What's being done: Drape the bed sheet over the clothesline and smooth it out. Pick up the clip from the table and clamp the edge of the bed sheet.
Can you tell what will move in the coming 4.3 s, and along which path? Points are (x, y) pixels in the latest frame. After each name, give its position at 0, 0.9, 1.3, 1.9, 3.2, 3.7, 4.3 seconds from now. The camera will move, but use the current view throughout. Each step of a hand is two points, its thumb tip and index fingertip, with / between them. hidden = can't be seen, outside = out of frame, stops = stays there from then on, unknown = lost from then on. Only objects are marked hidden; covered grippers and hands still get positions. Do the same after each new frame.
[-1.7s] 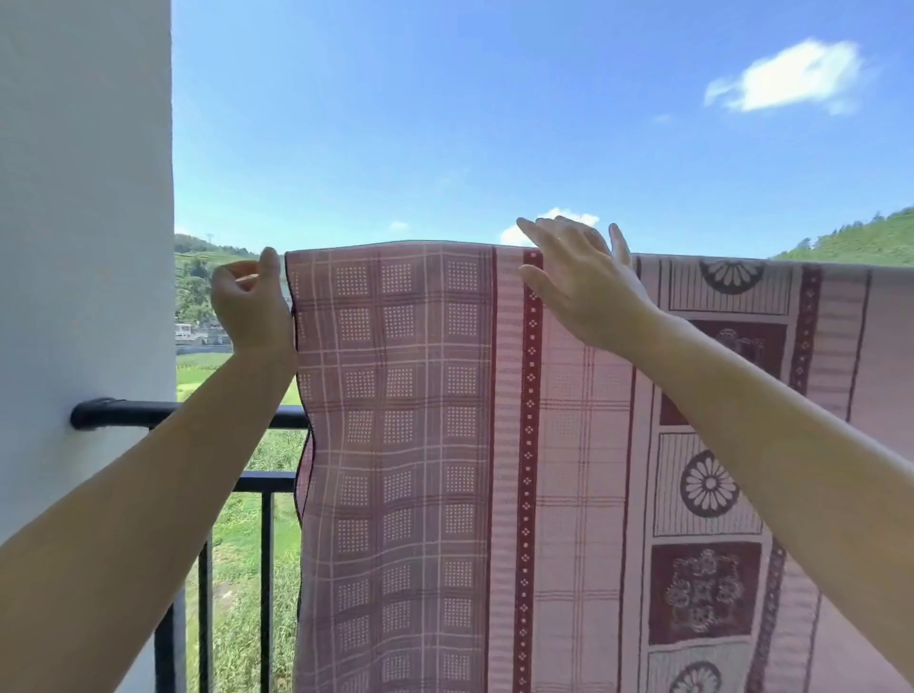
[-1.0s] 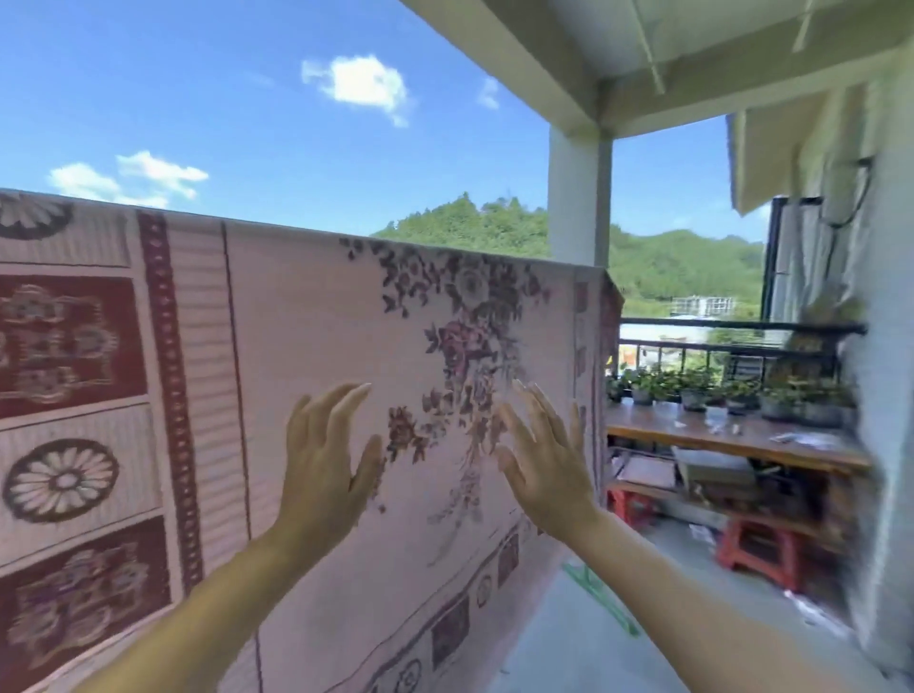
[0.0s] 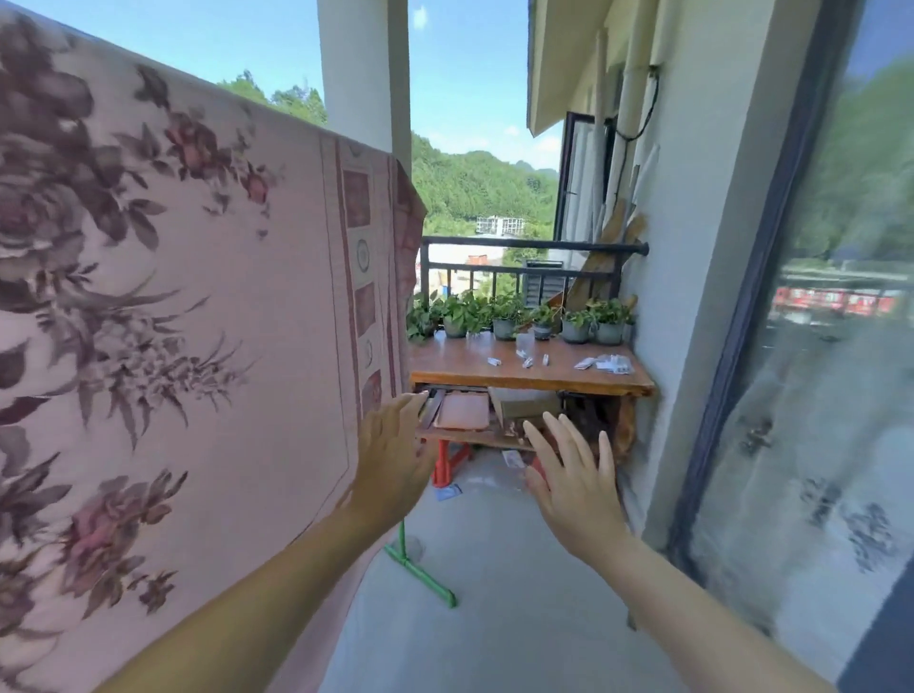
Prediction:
pink patterned bed sheet: (171, 372) (171, 372) (171, 372) (171, 372) (171, 372) (171, 372) (415, 227)
white plastic clip: (546, 359) (546, 359) (546, 359) (546, 359) (472, 314) (440, 245) (419, 189)
white plastic clip: (527, 363) (527, 363) (527, 363) (527, 363) (467, 315) (430, 234) (407, 195)
left hand: (429, 432)/(424, 394) (513, 348)/(509, 340) (523, 341)/(520, 336) (528, 355)/(523, 350) (469, 311)/(460, 308) (433, 232)/(428, 225) (411, 194)/(406, 190)
right hand: (532, 461)/(532, 431) (554, 350)/(554, 352) (557, 345)/(558, 344) (556, 358)/(549, 351) (474, 317)/(474, 314) (439, 244)/(440, 242) (417, 187)/(422, 189)

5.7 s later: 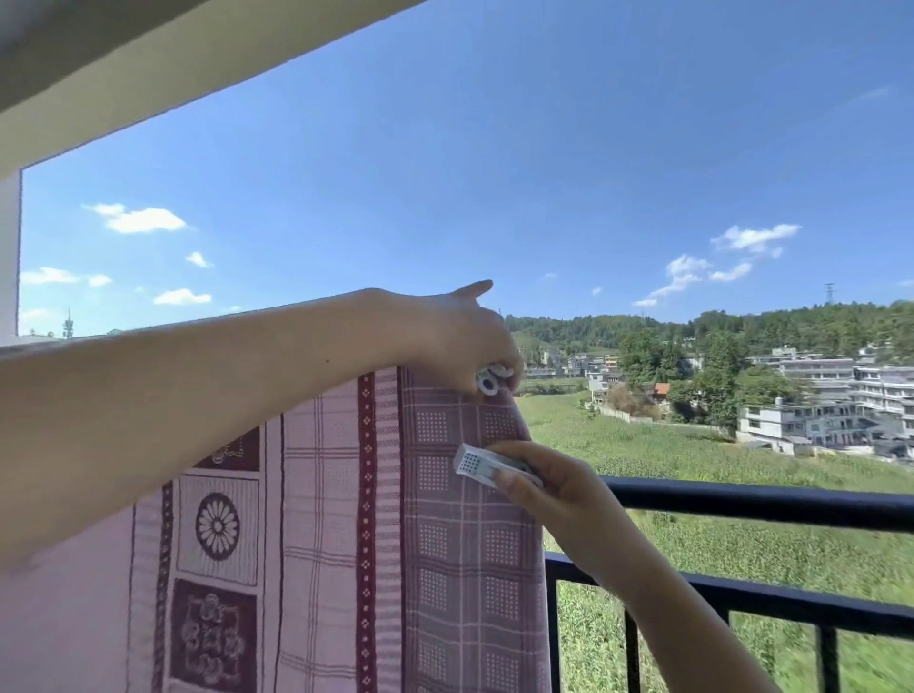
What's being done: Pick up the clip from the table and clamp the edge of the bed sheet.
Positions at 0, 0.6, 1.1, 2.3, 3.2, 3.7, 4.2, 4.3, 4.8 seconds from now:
pink patterned bed sheet: (286, 536) (287, 546) (281, 548) (353, 607) (289, 570) (288, 586) (287, 598) (283, 603) (268, 607)
white plastic clip: (493, 469) (529, 410) (492, 428) stops
white plastic clip: (493, 379) (499, 360) (492, 357) outside outside outside outside outside outside
left hand: (486, 386)/(497, 397) (515, 393)/(505, 379) (504, 387)/(503, 378) outside (539, 651)/(505, 649) unknown
right hand: (491, 473)/(471, 454) (524, 422)/(540, 428) (487, 426)/(499, 437) outside outside outside outside outside outside

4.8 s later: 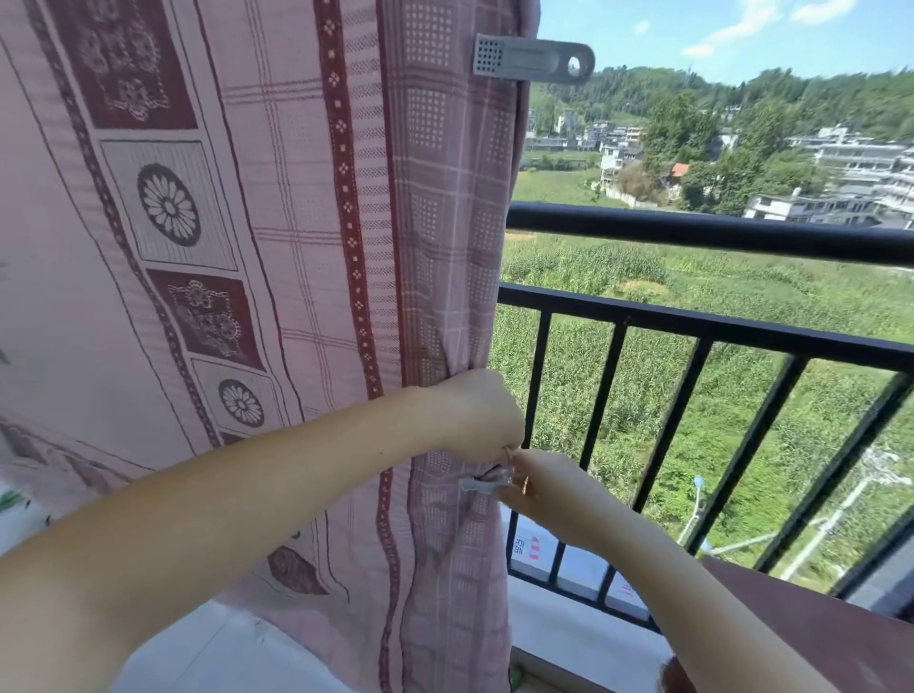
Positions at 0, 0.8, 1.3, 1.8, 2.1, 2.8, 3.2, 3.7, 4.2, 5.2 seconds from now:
pink patterned bed sheet: (257, 300) outside stops
left hand: (496, 433)/(472, 445) outside outside outside outside outside outside outside outside outside
right hand: (493, 489)/(492, 471) outside unknown

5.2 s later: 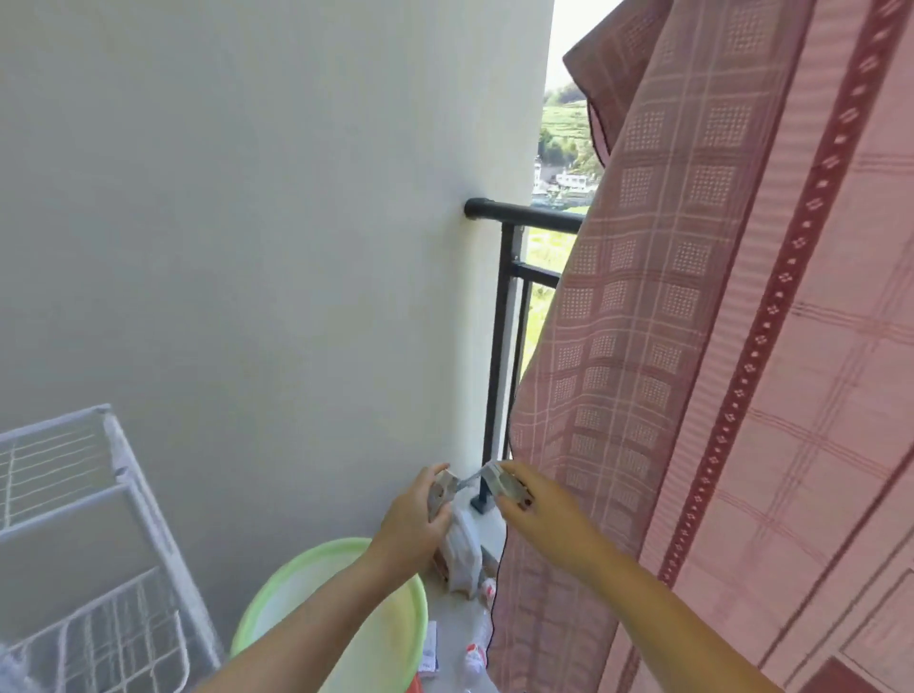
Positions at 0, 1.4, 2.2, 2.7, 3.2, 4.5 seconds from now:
pink patterned bed sheet: (743, 372) (828, 222) outside (902, 290) (854, 312) (895, 416)
white plastic clip: (446, 490) (534, 74) (587, 192) (587, 199) (584, 200) (616, 373)
white plastic clip: (506, 484) outside (547, 15) (596, 123) (628, 180) (641, 171)
left hand: (448, 502)/(453, 464) (553, 40)/(555, 34) (620, 179)/(628, 177) (615, 183)/(624, 191) (607, 184)/(614, 195) (588, 405)/(585, 372)
right hand: (494, 493)/(484, 465) outside (527, 29)/(538, 15) (577, 113)/(600, 110) (592, 169)/(624, 152) (616, 388)/(603, 392)

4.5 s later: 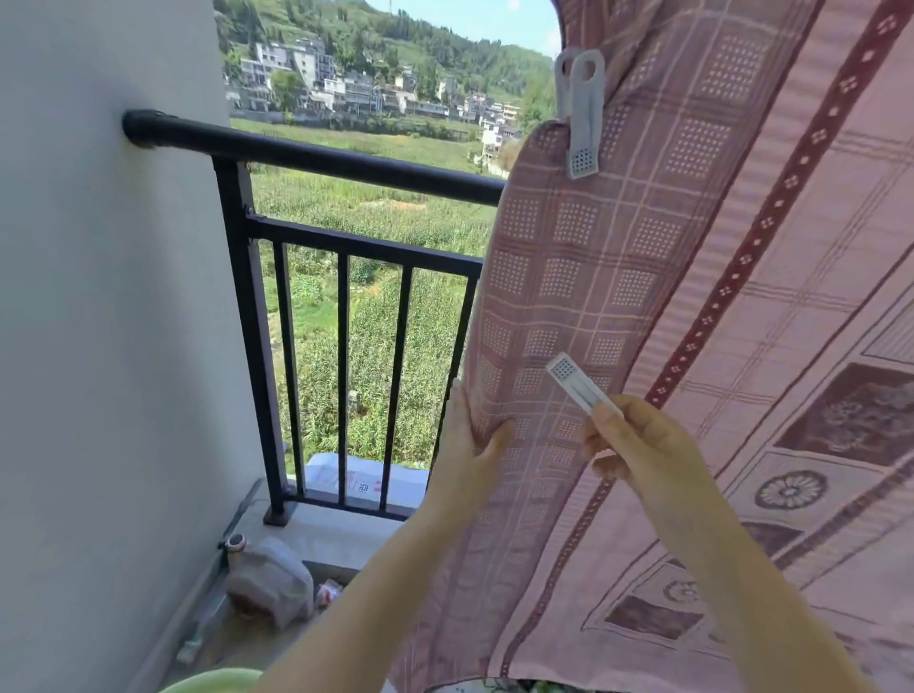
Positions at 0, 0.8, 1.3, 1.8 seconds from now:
pink patterned bed sheet: (714, 343) (696, 328) (668, 389) (668, 333)
white plastic clip: (583, 389) (530, 371) (466, 416) (488, 452)
left hand: (516, 420)/(479, 375) (501, 407)/(502, 427) (473, 447)/(486, 469) (467, 436)/(469, 474)
right hand: (590, 407)/(576, 416) (543, 383)/(531, 361) (462, 388)/(485, 383) (474, 433)/(475, 422)

